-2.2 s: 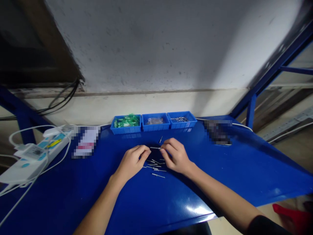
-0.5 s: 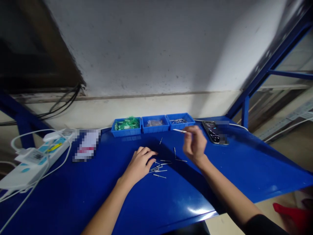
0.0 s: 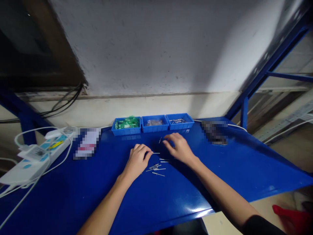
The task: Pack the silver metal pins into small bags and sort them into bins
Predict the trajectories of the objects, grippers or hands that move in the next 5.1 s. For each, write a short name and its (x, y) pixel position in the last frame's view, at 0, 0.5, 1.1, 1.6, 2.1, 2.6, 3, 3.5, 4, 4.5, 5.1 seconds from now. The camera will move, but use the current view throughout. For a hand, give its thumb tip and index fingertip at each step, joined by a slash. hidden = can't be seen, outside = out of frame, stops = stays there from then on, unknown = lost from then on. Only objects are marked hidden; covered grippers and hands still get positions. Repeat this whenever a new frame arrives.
silver metal pin: (156, 153) (153, 150) (153, 150) (185, 136) hidden hidden hidden hidden hidden hidden hidden
silver metal pin: hidden hidden hidden hidden (153, 157) (151, 152) (153, 150) (188, 122) hidden hidden hidden
silver metal pin: hidden hidden hidden hidden hidden hidden hidden (133, 161) (137, 156) (140, 151) (155, 148)
left hand: (152, 152)/(151, 155) (151, 151)/(153, 150) (150, 151)/(151, 150) (141, 160)/(145, 156) (148, 156)/(146, 158) (147, 150)/(147, 155) (147, 149)/(146, 154) (133, 160)/(135, 152) (137, 151)/(139, 149) (139, 152)/(138, 151) (153, 146)/(152, 145)
right hand: (166, 142)/(166, 140) (157, 152)/(157, 152) (158, 151)/(157, 152) (184, 138)/(180, 138) (161, 146)/(162, 137) (156, 153)/(156, 152) (155, 156)/(154, 151) (190, 125)/(187, 127) (160, 148)/(160, 143) (157, 157)/(155, 148) (158, 151)/(158, 149)

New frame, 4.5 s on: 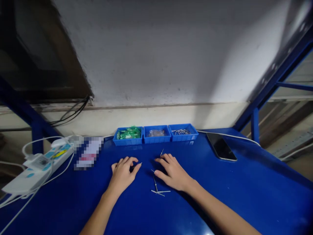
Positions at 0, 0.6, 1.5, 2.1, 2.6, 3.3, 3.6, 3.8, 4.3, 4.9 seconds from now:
silver metal pin: (140, 164) (155, 161) (153, 165) (184, 144) hidden hidden hidden hidden hidden hidden
silver metal pin: hidden hidden hidden hidden (153, 166) (156, 165) (156, 162) (155, 162) (174, 152) hidden
left hand: (139, 164)/(137, 163) (153, 158)/(152, 158) (151, 158)/(150, 168) (151, 169)/(154, 167) (149, 164)/(151, 167) (150, 163)/(153, 160) (153, 163)/(153, 161) (152, 162)/(153, 166) (158, 170)/(156, 170) (152, 165)/(153, 168)
right hand: (156, 172)/(155, 161) (158, 165)/(158, 162) (156, 168)/(157, 165) (185, 149)/(181, 153) (162, 160)/(162, 154) (159, 167)/(158, 165) (159, 164)/(159, 163) (159, 164)/(158, 162) (179, 155)/(175, 155) (157, 166)/(156, 166)

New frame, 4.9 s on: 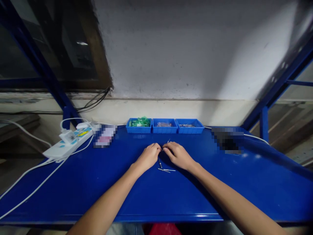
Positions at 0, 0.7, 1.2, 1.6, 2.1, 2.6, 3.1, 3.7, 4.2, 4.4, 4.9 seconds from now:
silver metal pin: hidden (163, 147) (163, 145) (193, 125) hidden hidden hidden hidden hidden hidden hidden
silver metal pin: hidden (159, 164) (159, 164) (159, 164) (161, 156) (162, 149) (162, 150) (164, 145) (186, 132) (198, 132) hidden
silver metal pin: hidden (169, 170) (169, 170) (169, 170) (169, 170) (169, 170) (169, 170) (169, 170) (169, 170) (169, 170) (159, 162)
left hand: (160, 149)/(160, 152) (160, 145)/(159, 151) (159, 143)/(160, 148) (155, 158)/(159, 155) (158, 149)/(162, 151) (159, 147)/(161, 147) (159, 147)/(159, 151) (159, 145)/(159, 147) (164, 165)/(164, 160) (163, 172)/(163, 166) (155, 160)/(150, 169)
right hand: (165, 148)/(163, 149) (166, 149)/(165, 146) (166, 147)/(166, 146) (194, 128)/(191, 130) (164, 153)/(163, 148) (164, 148)/(165, 149) (164, 150)/(165, 150) (165, 147)/(165, 144) (191, 138)/(187, 138) (201, 140)/(199, 140) (199, 141)/(199, 139)

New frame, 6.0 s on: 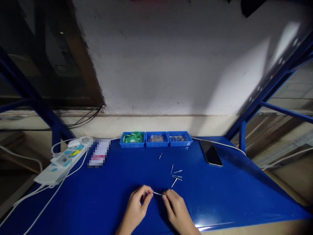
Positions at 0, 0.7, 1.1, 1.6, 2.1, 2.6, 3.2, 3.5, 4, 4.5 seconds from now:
silver metal pin: (157, 193) (157, 198) (185, 136) hidden hidden hidden hidden hidden hidden hidden
silver metal pin: hidden hidden hidden hidden hidden (148, 172) (154, 174) (153, 176) hidden hidden
silver metal pin: hidden hidden hidden hidden hidden hidden hidden hidden (144, 185) (156, 136)
left hand: (151, 194)/(152, 195) (151, 192)/(150, 205) (180, 196)/(172, 166) (172, 168)/(175, 166) (153, 173)/(157, 174) (145, 167)/(145, 166) (151, 172)/(152, 171) (145, 176)/(148, 179) (140, 184)/(141, 186) (152, 137)/(154, 138)
right hand: (164, 197)/(163, 203) (163, 202)/(161, 204) (192, 143)/(193, 140) (181, 178)/(183, 170) (171, 172)/(171, 169) (151, 182)/(151, 176) (158, 174)/(155, 178) (157, 180)/(158, 190) (187, 150)/(187, 149) (170, 141)/(169, 138)

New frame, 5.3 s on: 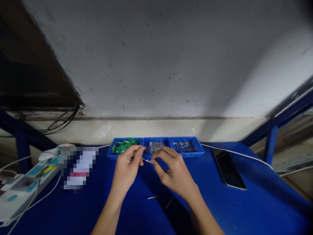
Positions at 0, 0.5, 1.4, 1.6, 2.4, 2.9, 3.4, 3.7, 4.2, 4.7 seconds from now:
silver metal pin: (149, 161) (153, 158) (162, 155) (182, 139) hidden hidden hidden hidden hidden hidden
silver metal pin: (153, 197) (153, 197) (153, 197) (153, 197) (152, 184) (154, 184) (153, 183) (152, 184) (195, 155) hidden
left hand: (143, 149)/(145, 149) (149, 158)/(151, 155) (152, 162)/(155, 158) (150, 187)/(152, 181) (147, 180)/(148, 187) (149, 184)/(151, 185) (149, 185)/(150, 182) (148, 184)/(149, 188) (148, 202)/(155, 196) (142, 189)/(143, 192)
right hand: (155, 161)/(151, 161) (159, 159)/(158, 165) (171, 154)/(167, 156) (188, 145)/(188, 142) (157, 189)/(154, 187) (160, 186)/(157, 188) (160, 185)/(157, 187) (158, 190)/(156, 191) (194, 158)/(200, 149) (162, 188)/(160, 182)

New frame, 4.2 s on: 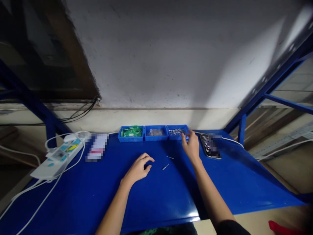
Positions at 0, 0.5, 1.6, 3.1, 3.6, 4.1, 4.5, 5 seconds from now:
silver metal pin: hidden (148, 160) (156, 159) (156, 159) (155, 160) (155, 159) hidden hidden
silver metal pin: (166, 166) (166, 166) (166, 166) (166, 166) (166, 166) (166, 166) (152, 163) (151, 160)
left hand: (150, 165)/(155, 162) (145, 159)/(146, 161) (152, 159)/(153, 160) (152, 157)/(153, 162) (152, 157)/(152, 163) (153, 156)/(153, 162) (148, 164)/(151, 163) (148, 156)/(148, 162)
right hand: (183, 135)/(187, 130) (160, 156)/(159, 154) (159, 160)/(158, 161) (156, 163)/(155, 156) (160, 160)/(159, 161) (159, 161)/(158, 161) (182, 134)/(184, 133) (153, 161)/(153, 161)

